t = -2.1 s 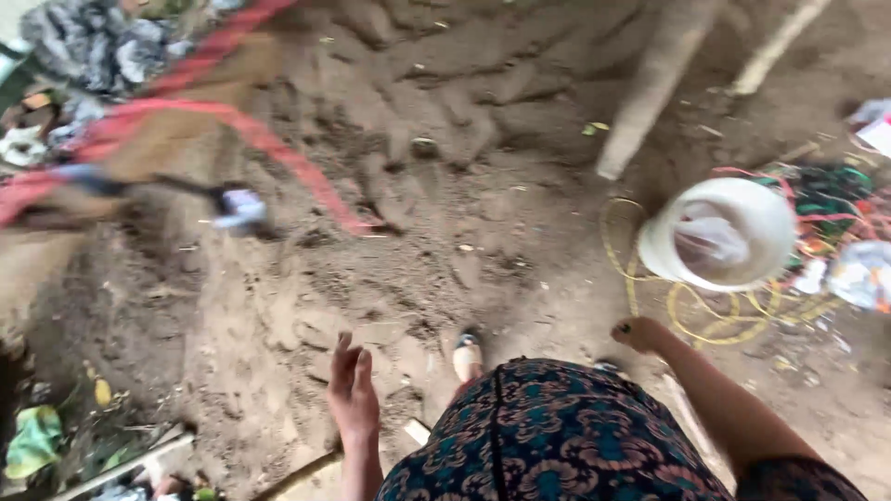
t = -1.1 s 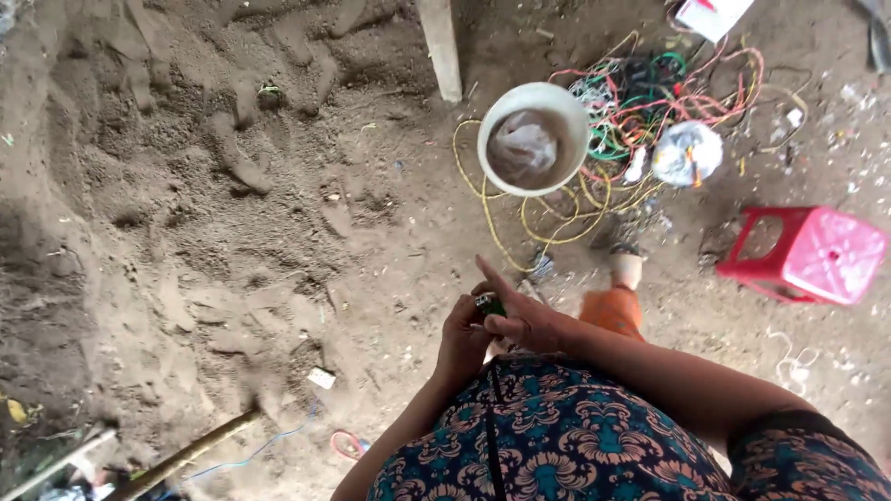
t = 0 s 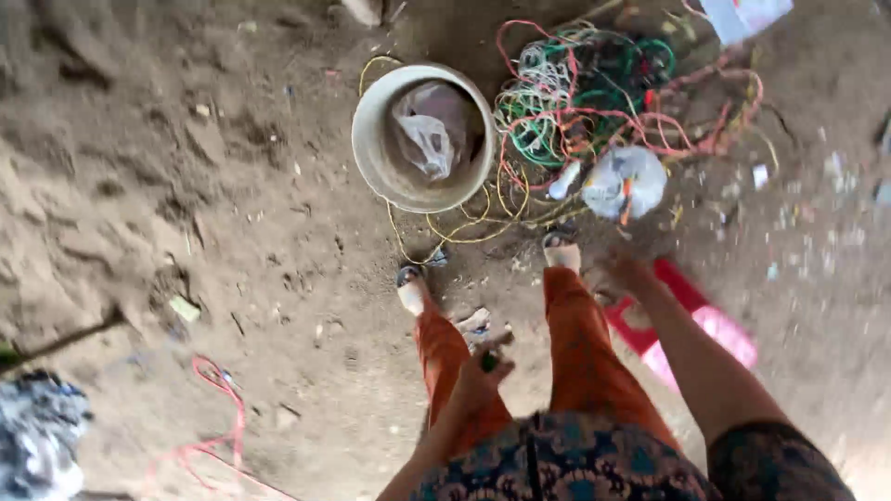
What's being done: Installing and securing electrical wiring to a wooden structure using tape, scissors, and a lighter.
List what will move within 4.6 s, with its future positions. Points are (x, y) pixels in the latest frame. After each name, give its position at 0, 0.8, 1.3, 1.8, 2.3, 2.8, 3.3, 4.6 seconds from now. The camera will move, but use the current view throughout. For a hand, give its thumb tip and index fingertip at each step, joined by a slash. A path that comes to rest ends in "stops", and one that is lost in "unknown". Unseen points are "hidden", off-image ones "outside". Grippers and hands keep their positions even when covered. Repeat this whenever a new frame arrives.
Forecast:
green lighter: (489, 360) (442, 285) (507, 247) (567, 222) (579, 219) (539, 259) hidden outside
large grey-handled scissors: hidden (610, 196) (610, 196) (610, 196) (610, 196) (616, 181) (681, 190) outside
white plastic tool bag: (624, 184) (624, 184) (623, 188) (615, 193) (632, 204) stops
left hand: (513, 366)/(513, 344) (445, 284)/(439, 272) (513, 244)/(510, 228) (574, 222)/(573, 203) (580, 221)/(584, 203) (548, 256)/(548, 250) (535, 279)/(536, 269) outside
right hand: (608, 271)/(597, 267) (599, 212)/(620, 208) (612, 195)/(611, 199) (608, 209)/(609, 204) (638, 204)/(647, 194) (605, 193)/(611, 196) (666, 207)/(664, 205) outside

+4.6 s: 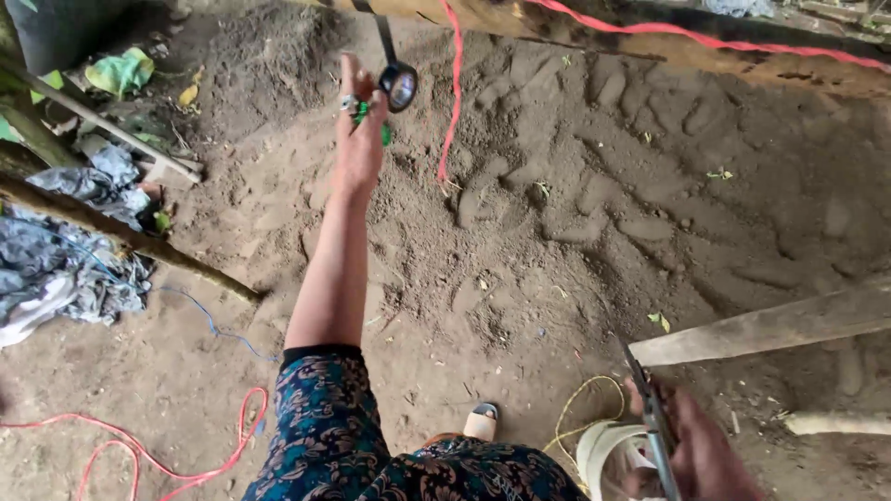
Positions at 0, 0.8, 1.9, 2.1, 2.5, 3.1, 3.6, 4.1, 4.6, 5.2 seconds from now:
green lighter: (362, 111) (314, 95) (335, 75) (319, 60) (332, 69) (344, 97) (343, 178) (336, 200) (343, 222) (516, 358)
large grey-handled scissors: (651, 417) (442, 179) (460, 130) (454, 121) (446, 116) (431, 116) (422, 298) (386, 237) (426, 249) (546, 400)
roll of black electrical tape: (398, 86) (341, 88) (358, 101) (341, 86) (353, 98) (359, 126) (358, 194) (354, 213) (369, 229) (538, 374)
left hand: (379, 96)/(348, 60) (328, 95)/(347, 63) (355, 78)/(362, 77) (342, 67)/(337, 68) (352, 77)/(352, 75) (356, 108)/(366, 108) (356, 184)/(369, 188) (347, 211)/(356, 209) (356, 234)/(382, 212) (514, 380)/(547, 358)
right hand: (636, 443)/(634, 389) (399, 260)/(465, 181) (424, 196)/(482, 140) (418, 188)/(474, 129) (410, 177)/(464, 132) (407, 150)/(426, 144) (388, 309)/(404, 295) (358, 215)/(379, 215) (382, 230)/(402, 234) (518, 380)/(543, 394)

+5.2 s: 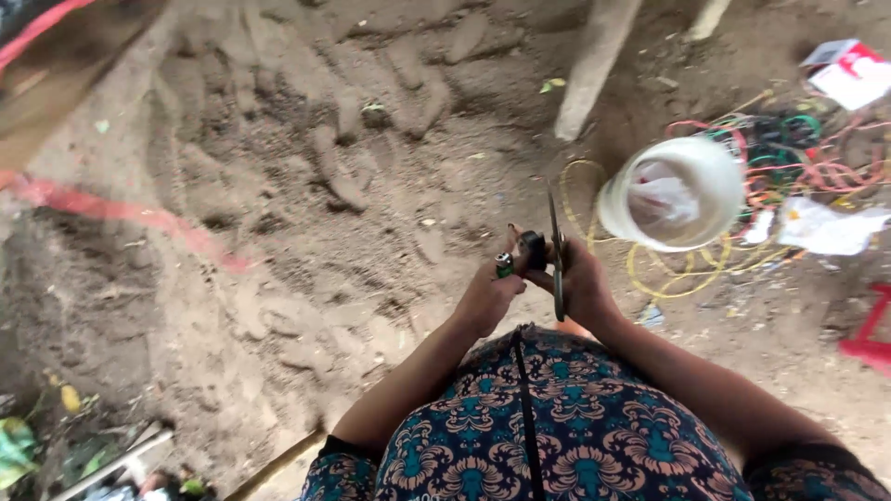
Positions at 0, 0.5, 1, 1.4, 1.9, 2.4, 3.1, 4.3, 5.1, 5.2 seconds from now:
green lighter: (504, 263) (524, 273) (205, 413) (33, 394) outside outside outside (220, 345) (130, 351) (113, 374)
large grey-handled scissors: (558, 257) (603, 191) (645, 130) (316, 207) (178, 223) (187, 211) (294, 199) (312, 208) (275, 153) (263, 169)
roll of black electrical tape: (530, 252) (788, 207) hidden hidden hidden hidden hidden hidden hidden hidden
red twisted electrical wire: (118, 212) (118, 212) (118, 212) (118, 212) (118, 212) (118, 212) (118, 212) (108, 187) (13, 206) (8, 216)
left hand: (523, 279)/(522, 232) (549, 285)/(545, 260) (206, 372)/(232, 369) (45, 357)/(19, 334) outside outside outside (232, 309)/(157, 294) (202, 336)/outside (194, 353)/outside
right hand: (525, 275)/(552, 258) (793, 190)/(799, 189) (618, 145)/(622, 145) (281, 237)/(280, 227) (161, 248)/(159, 236) (175, 235)/(160, 233) (277, 222)/(270, 216) (293, 268)/(280, 250) (268, 237)/(243, 216) (261, 245)/(234, 223)

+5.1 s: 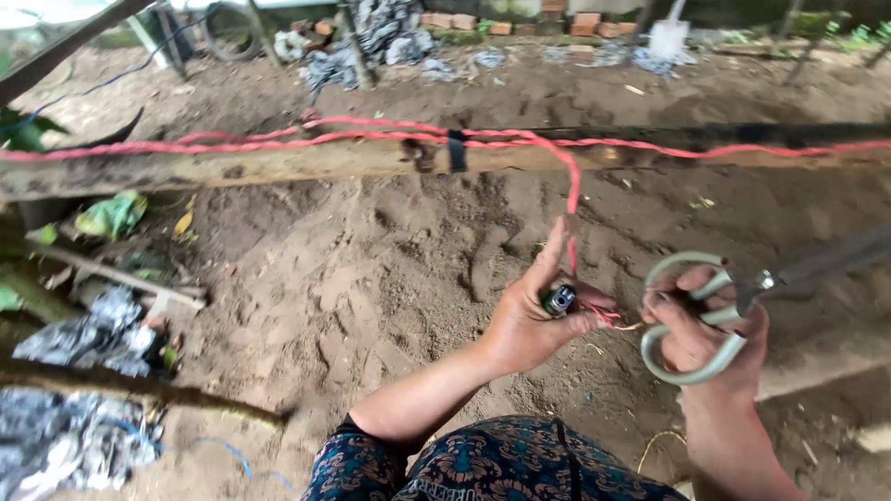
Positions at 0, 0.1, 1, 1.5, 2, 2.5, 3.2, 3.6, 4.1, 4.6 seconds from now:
green lighter: (560, 299) (538, 301) (438, 304) (445, 306) (498, 291) (510, 274) (507, 261) (513, 270) (513, 292) (503, 324)
large grey-handled scissors: (745, 289) (718, 287) (425, 125) (444, 122) (644, 285) (659, 257) (640, 264) (631, 261) (635, 284) (636, 316)
red twisted electrical wire: (574, 195) (571, 197) (534, 223) (548, 214) (560, 212) (563, 209) (566, 195) (563, 196) (555, 193) (555, 207)
left hand: (600, 328)/(560, 220) (578, 330)/(539, 224) (479, 311)/(428, 234) (486, 316)/(445, 238) (536, 313)/(498, 219) (546, 308)/(541, 211) (553, 284)/(516, 186) (559, 299)/(521, 195) (562, 318)/(521, 213) (544, 342)/(508, 247)
right hand: (652, 310)/(678, 295) (635, 308)/(658, 291) (454, 164)/(464, 118) (474, 159)/(487, 127) (583, 319)/(592, 289) (577, 295)/(597, 267) (577, 279)/(584, 265) (579, 286)/(595, 261) (587, 302)/(598, 278) (577, 329)/(594, 310)

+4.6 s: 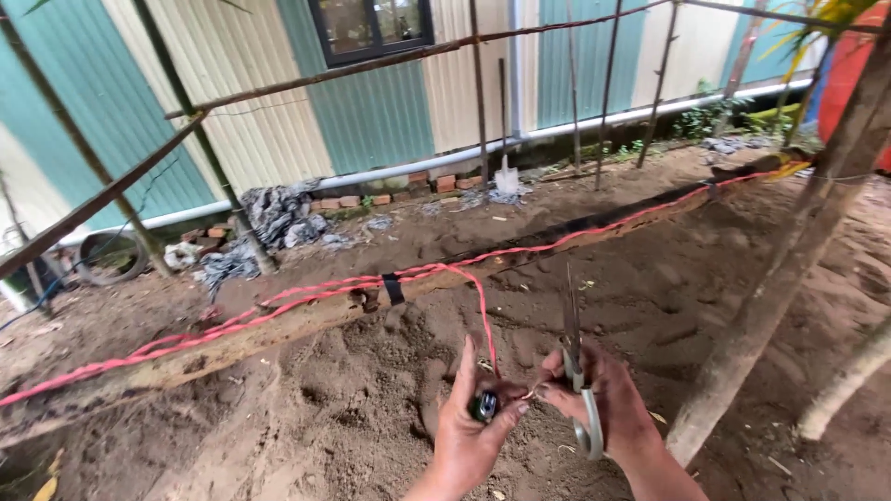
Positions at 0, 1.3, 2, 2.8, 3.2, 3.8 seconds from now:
green lighter: (483, 406) (516, 455) (553, 475) outside outside outside
large grey-handled scissors: (576, 365) (578, 411) (595, 411) outside outside outside
red twisted electrical wire: (483, 306) (463, 317) (466, 315) (475, 328) stops
left hand: (521, 410)/(464, 339) (530, 455)/(500, 390) (547, 461)/(542, 412) outside/(493, 499) outside outside
right hand: (541, 396)/(546, 373) (555, 438)/(555, 424) (573, 449)/(573, 436) outside outside outside

